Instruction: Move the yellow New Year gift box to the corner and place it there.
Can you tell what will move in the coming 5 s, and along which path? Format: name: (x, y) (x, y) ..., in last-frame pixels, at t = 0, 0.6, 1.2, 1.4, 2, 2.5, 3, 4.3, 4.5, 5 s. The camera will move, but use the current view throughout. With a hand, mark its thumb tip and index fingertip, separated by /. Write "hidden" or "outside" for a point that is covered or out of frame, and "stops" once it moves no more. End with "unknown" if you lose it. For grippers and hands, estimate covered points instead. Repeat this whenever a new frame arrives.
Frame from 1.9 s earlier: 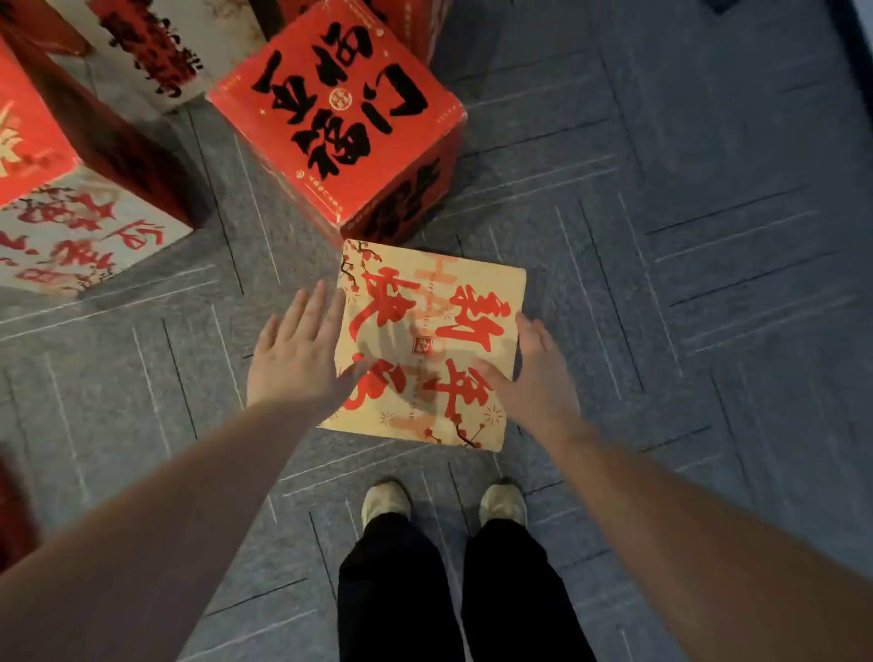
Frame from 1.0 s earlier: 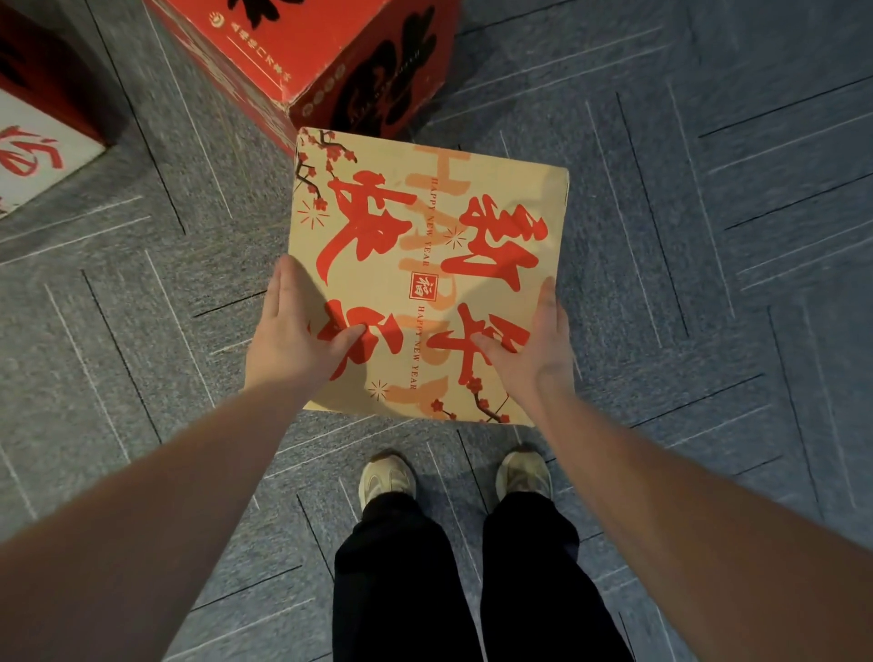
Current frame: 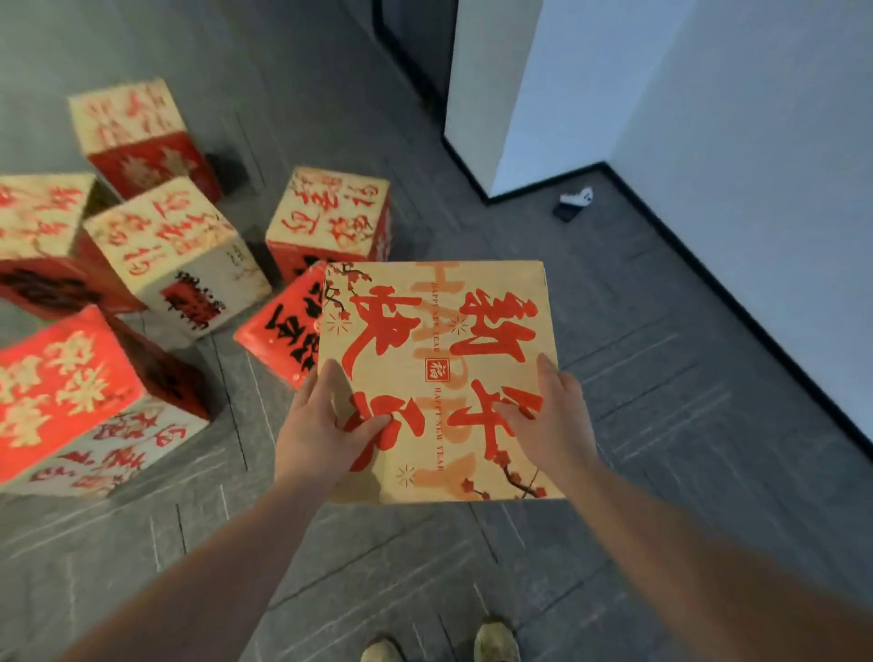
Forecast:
yellow New Year gift box: (436, 375) hidden outside outside outside outside outside outside outside outside
right hand: (493, 392)/(539, 345) outside outside outside outside outside outside outside outside outside

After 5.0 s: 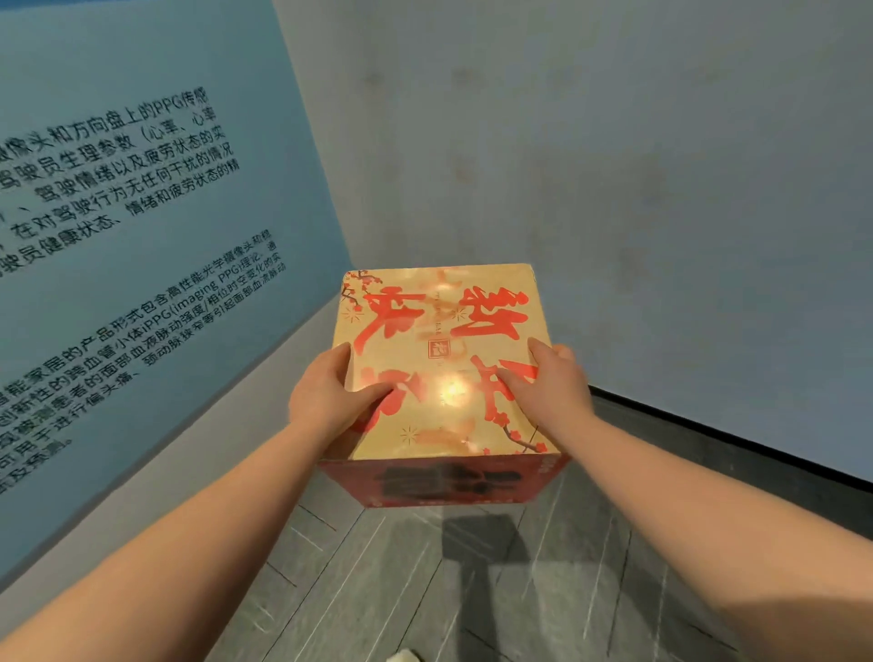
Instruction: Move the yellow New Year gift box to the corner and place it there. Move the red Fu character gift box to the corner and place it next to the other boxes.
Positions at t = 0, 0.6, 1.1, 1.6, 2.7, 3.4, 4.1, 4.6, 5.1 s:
yellow New Year gift box: (441, 369) (446, 295) (448, 318) (451, 351) (441, 345) (436, 338) (442, 331) (442, 331) hidden
left hand: (397, 374)/(359, 351) (408, 259)/(395, 248) (420, 284)/(413, 278) (420, 322)/(415, 309) (411, 323)/(407, 310) (407, 320)/(404, 309) (368, 343)/(358, 339) (291, 455)/(272, 461) outside
right hand: (498, 362)/(527, 339) (462, 270)/(479, 270) (460, 293)/(474, 292) (453, 331)/(466, 328) (441, 330)/(454, 326) (436, 326)/(451, 323) (396, 338)/(402, 334) (319, 423)/(321, 412) outside

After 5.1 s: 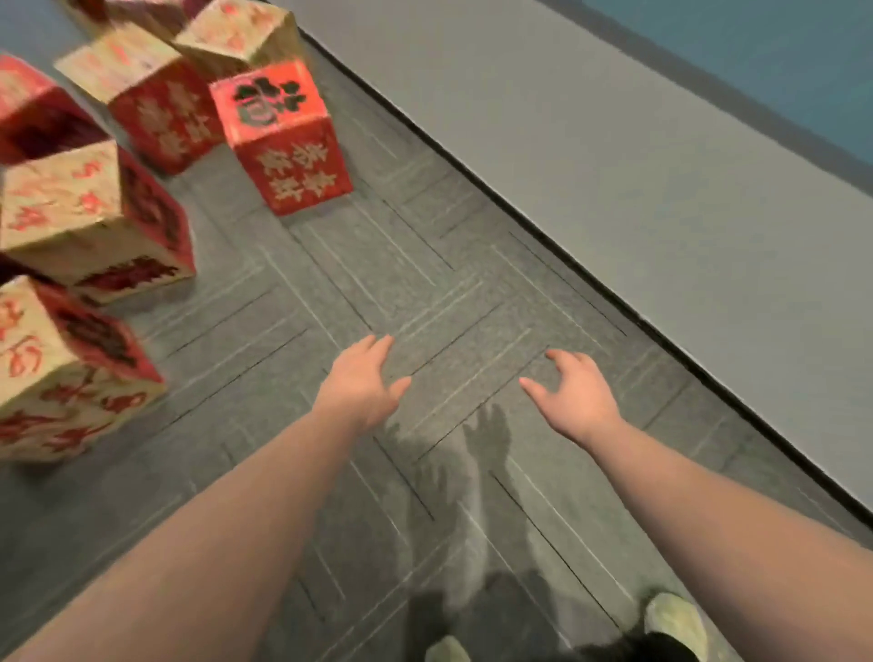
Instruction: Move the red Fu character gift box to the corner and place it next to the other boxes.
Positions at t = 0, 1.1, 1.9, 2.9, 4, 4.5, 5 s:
red Fu character gift box: (280, 134) (280, 134) (280, 134) (270, 139) (359, 153) (452, 197) (555, 327)
left hand: (409, 372)/(387, 328) (119, 204)/(99, 186) (197, 100)/(179, 89) (226, 106)/(206, 95) (318, 107)/(321, 81) (413, 132)/(439, 102) (538, 266)/(587, 238)
right hand: (520, 381)/(546, 355) (184, 192)/(203, 169) (250, 101)/(269, 89) (266, 102)/(283, 84) (356, 118)/(386, 113) (443, 167)/(483, 176) (562, 329)/(602, 367)

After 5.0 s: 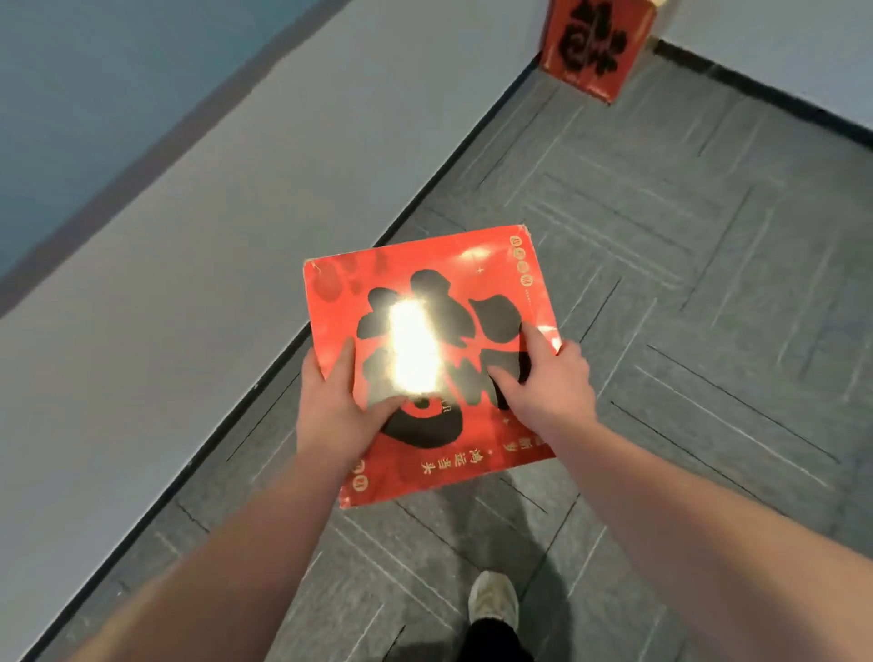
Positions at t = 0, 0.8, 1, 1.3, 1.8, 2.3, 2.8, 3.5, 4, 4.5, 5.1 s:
red Fu character gift box: (431, 362) (758, 73) (787, 48) (831, 3) outside outside (803, 6) (790, 0) outside outside outside
left hand: (406, 397)/(352, 336) (735, 59)/outside (770, 31)/outside outside outside outside outside outside outside outside outside
right hand: (491, 360)/(524, 314) (824, 73)/outside (851, 46)/outside outside outside outside (830, 19)/(857, 19) (812, 18)/(839, 13) (802, 9)/(825, 4) (790, 5)/(815, 0) outside

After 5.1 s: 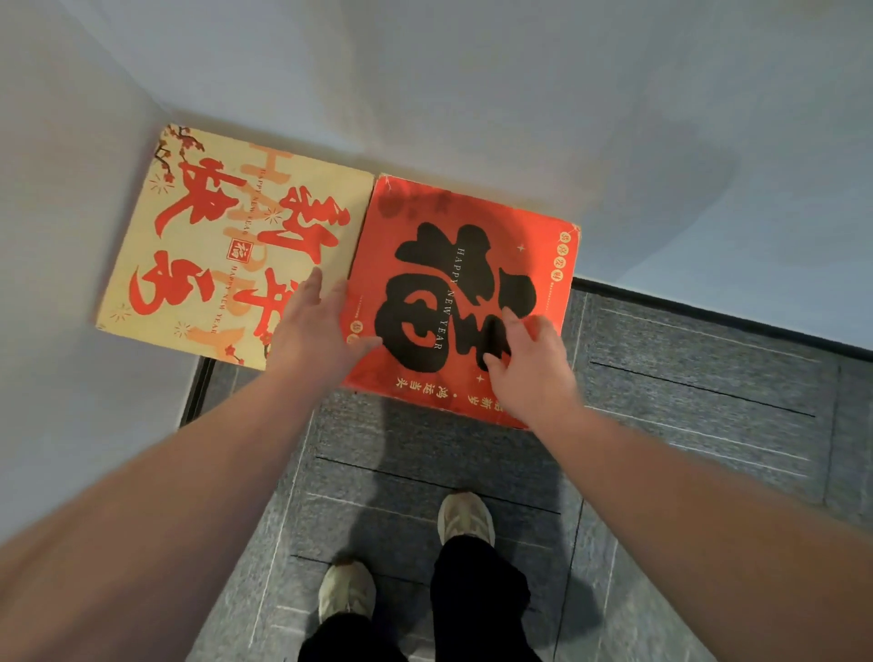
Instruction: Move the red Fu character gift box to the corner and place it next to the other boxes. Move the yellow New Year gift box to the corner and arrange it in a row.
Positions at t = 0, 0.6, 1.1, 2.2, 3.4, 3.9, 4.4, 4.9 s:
left hand: (382, 329)/(338, 265) (211, 556)/(122, 507) outside unknown
right hand: (486, 346)/(510, 302) (303, 471)/(305, 400) outside unknown

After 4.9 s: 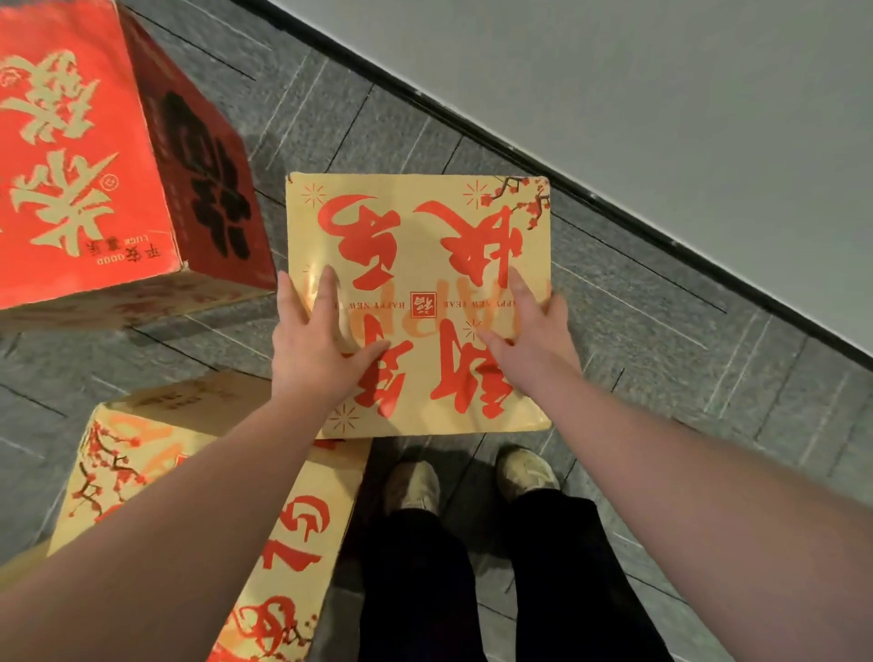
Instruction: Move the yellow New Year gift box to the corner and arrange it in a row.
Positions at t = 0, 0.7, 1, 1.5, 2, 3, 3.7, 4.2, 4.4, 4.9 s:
yellow New Year gift box: (423, 304) (546, 343) (642, 390) (841, 524) outside outside outside outside outside outside
left hand: (387, 340)/(321, 264) (548, 360)/(520, 270) (695, 405)/(694, 311) outside outside outside outside outside outside outside
right hand: (480, 325)/(514, 263) (650, 393)/(698, 357) (776, 477)/(831, 457) outside outside outside outside outside outside outside

